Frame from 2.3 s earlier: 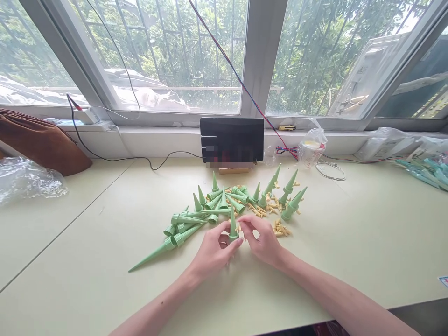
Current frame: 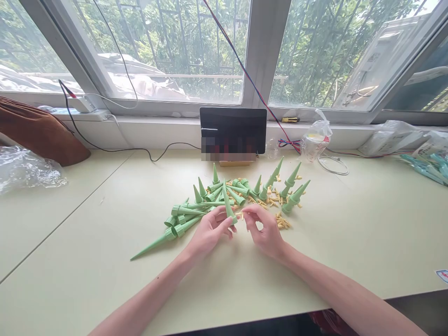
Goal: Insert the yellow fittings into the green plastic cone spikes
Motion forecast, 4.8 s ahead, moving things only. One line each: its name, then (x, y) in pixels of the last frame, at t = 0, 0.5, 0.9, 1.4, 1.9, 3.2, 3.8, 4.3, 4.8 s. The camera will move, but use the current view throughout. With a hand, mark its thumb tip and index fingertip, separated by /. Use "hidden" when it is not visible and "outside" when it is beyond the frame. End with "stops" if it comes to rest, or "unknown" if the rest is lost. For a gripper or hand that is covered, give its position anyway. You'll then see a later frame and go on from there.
green plastic cone spike: (228, 207) (230, 210) (231, 211) (231, 212) (231, 212) (230, 216) (231, 220) (226, 213) (226, 214)
left hand: (236, 217)/(238, 209) (237, 218)/(240, 208) (236, 220)/(241, 210) (236, 220)/(241, 210) (237, 220)/(242, 211) (236, 222)/(240, 218) (237, 224)/(240, 223) (237, 220)/(237, 218) (235, 219)/(238, 217)
right hand: (246, 216)/(242, 215) (246, 216)/(241, 216) (245, 215)/(241, 215) (244, 215)/(240, 215) (244, 217)/(239, 216) (242, 216)/(238, 216) (242, 217)/(238, 217) (241, 217)/(236, 216) (237, 221)/(235, 217)

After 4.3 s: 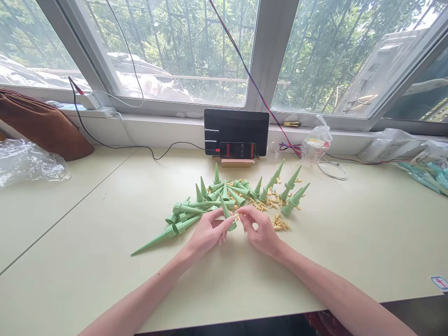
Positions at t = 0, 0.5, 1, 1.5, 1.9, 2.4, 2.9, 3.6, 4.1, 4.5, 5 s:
green plastic cone spike: (227, 213) (226, 213) (228, 215) (228, 214) (232, 210) (238, 214) (237, 215) (235, 214) (234, 217) stops
left hand: (237, 220)/(237, 217) (236, 219)/(237, 217) (236, 220)/(238, 219) (236, 218)/(235, 224) (234, 216)/(233, 214) (237, 227)/(237, 214) (238, 230)/(239, 214) (236, 229)/(238, 212) (234, 231)/(237, 214) stops
right hand: (241, 217)/(236, 216) (237, 220)/(235, 217) (237, 221)/(237, 224) (239, 221)/(239, 227) (238, 220)/(240, 227) (239, 222)/(242, 232) (237, 222)/(239, 232) (237, 221)/(239, 207) (237, 222)/(237, 210) stops

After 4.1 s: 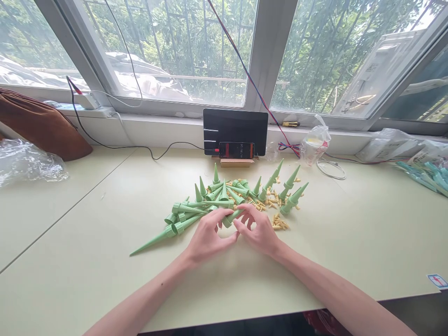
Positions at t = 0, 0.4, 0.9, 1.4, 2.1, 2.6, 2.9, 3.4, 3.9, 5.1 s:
left hand: (234, 231)/(236, 214) (233, 231)/(235, 214) (232, 231)/(236, 215) (231, 231)/(235, 216) (231, 231)/(233, 217) (232, 231)/(234, 217) (232, 232)/(234, 217) (231, 231)/(233, 216) (235, 229)/(236, 214) (235, 217)/(234, 217)

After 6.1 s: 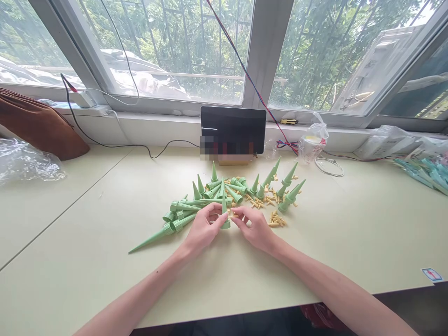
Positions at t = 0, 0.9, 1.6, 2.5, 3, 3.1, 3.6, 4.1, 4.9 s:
green plastic cone spike: (225, 210) (227, 211) (229, 212) (225, 209) (228, 211) (228, 211) (228, 210) (230, 209) (227, 219)
left hand: (230, 213)/(228, 213) (231, 216)/(231, 215) (231, 217)/(231, 217) (228, 214)/(230, 210) (229, 217)/(230, 216) (230, 217)/(229, 215) (230, 218)/(231, 212) (227, 211)/(229, 209) (229, 211)/(222, 231)
right hand: (233, 219)/(230, 215) (234, 223)/(231, 219) (236, 228)/(235, 227) (232, 221)/(232, 223) (233, 220)/(241, 230) (234, 220)/(243, 230) (235, 218)/(243, 228) (237, 214)/(240, 224) (236, 215)/(233, 217)

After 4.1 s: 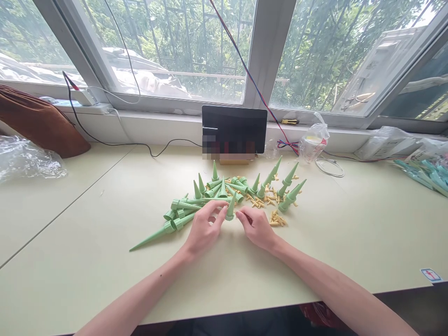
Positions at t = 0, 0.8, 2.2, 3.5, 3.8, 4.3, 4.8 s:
green plastic cone spike: (231, 208) (228, 218) (226, 224) (227, 222) (227, 221) stops
left hand: (228, 210)/(230, 208) (230, 210)/(222, 230) (232, 215)/(221, 228) (231, 213)/(224, 222) (231, 210)/(226, 206) stops
right hand: (238, 213)/(240, 223) (236, 215)/(233, 216) (236, 216)/(235, 224) (236, 211)/(239, 225) (236, 212)/(238, 223) (236, 214)/(234, 219) (233, 219)/(231, 215)

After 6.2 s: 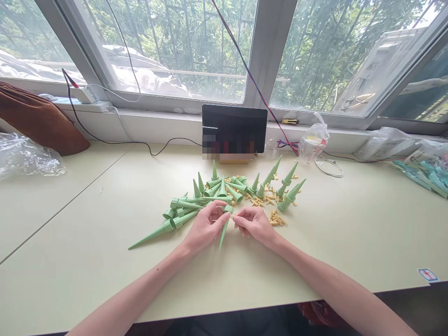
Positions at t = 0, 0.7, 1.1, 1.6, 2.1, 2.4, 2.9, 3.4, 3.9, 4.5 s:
right hand: (233, 217)/(236, 225) (235, 213)/(239, 221) (233, 214)/(236, 218) (234, 215)/(235, 216) (243, 205)/(246, 217) (242, 206)/(246, 220) (235, 216)/(231, 208) (235, 216)/(230, 212) (234, 215)/(229, 218) (235, 218)/(233, 223)

